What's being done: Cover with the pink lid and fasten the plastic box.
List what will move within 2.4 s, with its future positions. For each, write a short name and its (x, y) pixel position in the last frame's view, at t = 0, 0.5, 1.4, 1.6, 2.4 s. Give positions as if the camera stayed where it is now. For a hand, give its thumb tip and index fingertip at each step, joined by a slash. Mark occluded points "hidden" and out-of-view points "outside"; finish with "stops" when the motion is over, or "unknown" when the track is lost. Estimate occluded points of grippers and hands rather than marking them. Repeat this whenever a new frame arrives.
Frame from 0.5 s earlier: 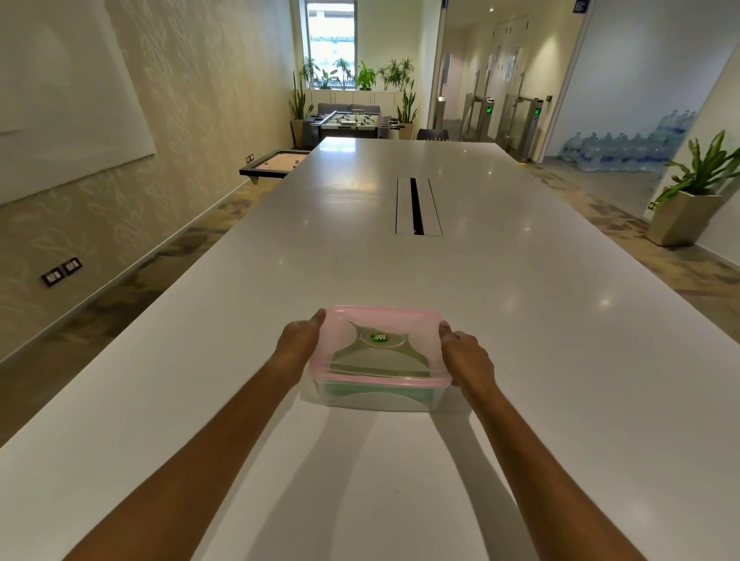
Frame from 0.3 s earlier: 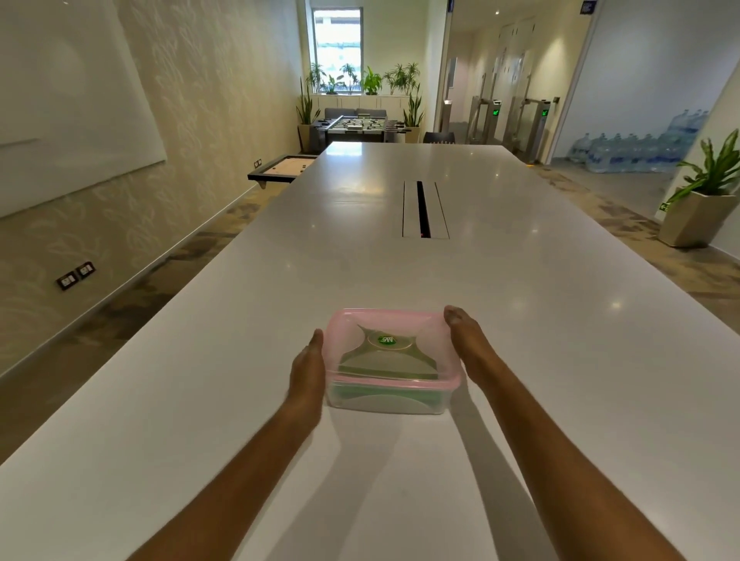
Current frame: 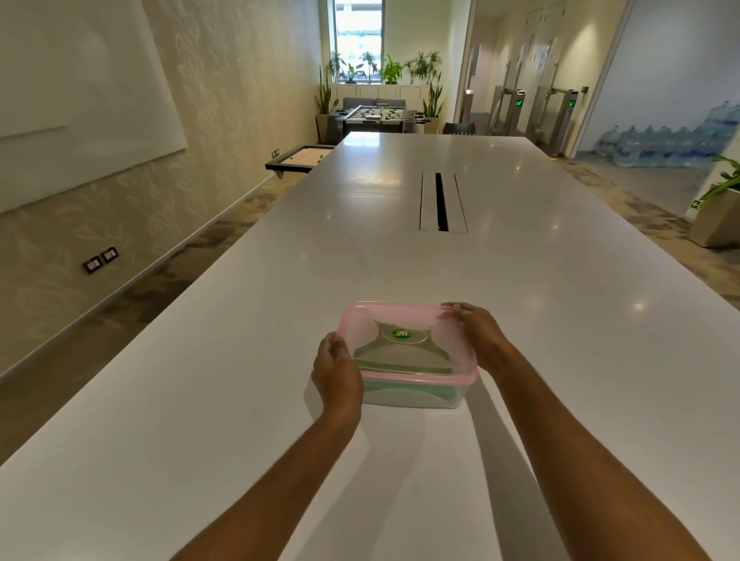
clear plastic box with pink lid: (407, 353) (407, 353) (385, 330) (377, 308) (364, 276)
left hand: (333, 339)/(341, 331) (333, 342)/(335, 332) (341, 311)/(319, 311) (334, 278)/(319, 275) (342, 241)/(350, 245)
right hand: (447, 320)/(439, 311) (450, 319)/(438, 310) (434, 308)/(433, 309) (423, 300)/(421, 296) (379, 291)/(392, 280)

